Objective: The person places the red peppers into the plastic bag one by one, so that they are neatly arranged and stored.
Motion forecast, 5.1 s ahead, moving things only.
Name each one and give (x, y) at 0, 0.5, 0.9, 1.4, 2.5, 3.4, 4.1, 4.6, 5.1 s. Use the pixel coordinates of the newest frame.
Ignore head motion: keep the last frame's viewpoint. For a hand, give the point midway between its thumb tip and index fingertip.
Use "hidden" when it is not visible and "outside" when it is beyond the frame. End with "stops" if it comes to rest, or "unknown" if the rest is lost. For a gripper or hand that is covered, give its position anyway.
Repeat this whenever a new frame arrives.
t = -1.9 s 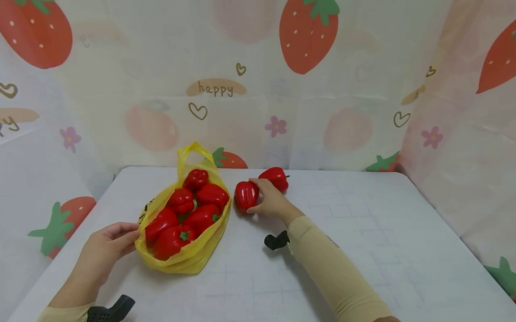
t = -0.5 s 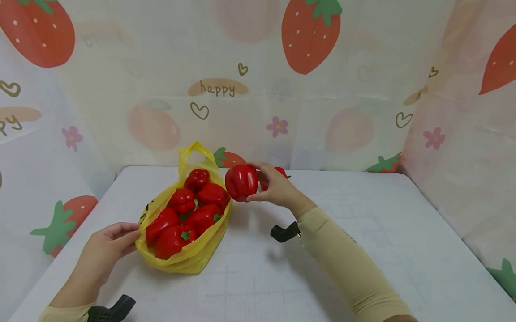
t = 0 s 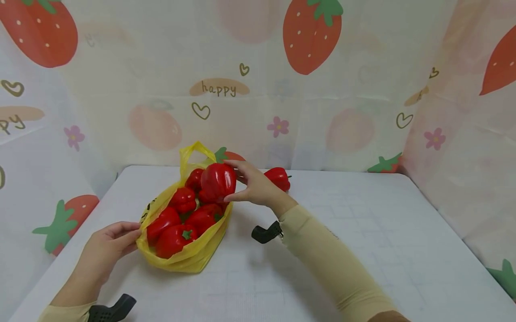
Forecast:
red bell pepper: (218, 182) (203, 185) (196, 190) stops
red bell pepper: (277, 179) (277, 179) (277, 179) (277, 179) (277, 179) (274, 180) (273, 185) (274, 185) (267, 187)
right hand: (223, 179) (208, 180) (202, 186) (205, 185) (252, 167) (270, 175) (270, 176) (276, 175) (271, 181)

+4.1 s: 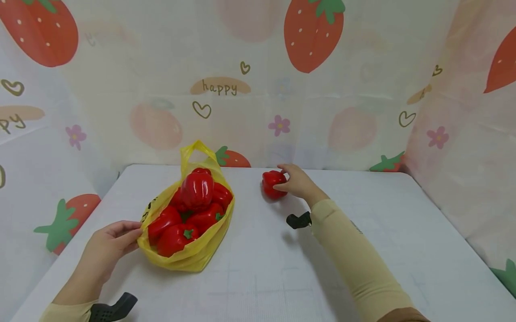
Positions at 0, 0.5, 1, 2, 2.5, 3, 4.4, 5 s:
red bell pepper: (274, 184) (275, 184) (268, 187) (269, 191) (266, 181) (251, 174) (183, 202) (178, 211)
right hand: (271, 176) (277, 174) (272, 180) (269, 183) (266, 177) (254, 169) (191, 195) (186, 205)

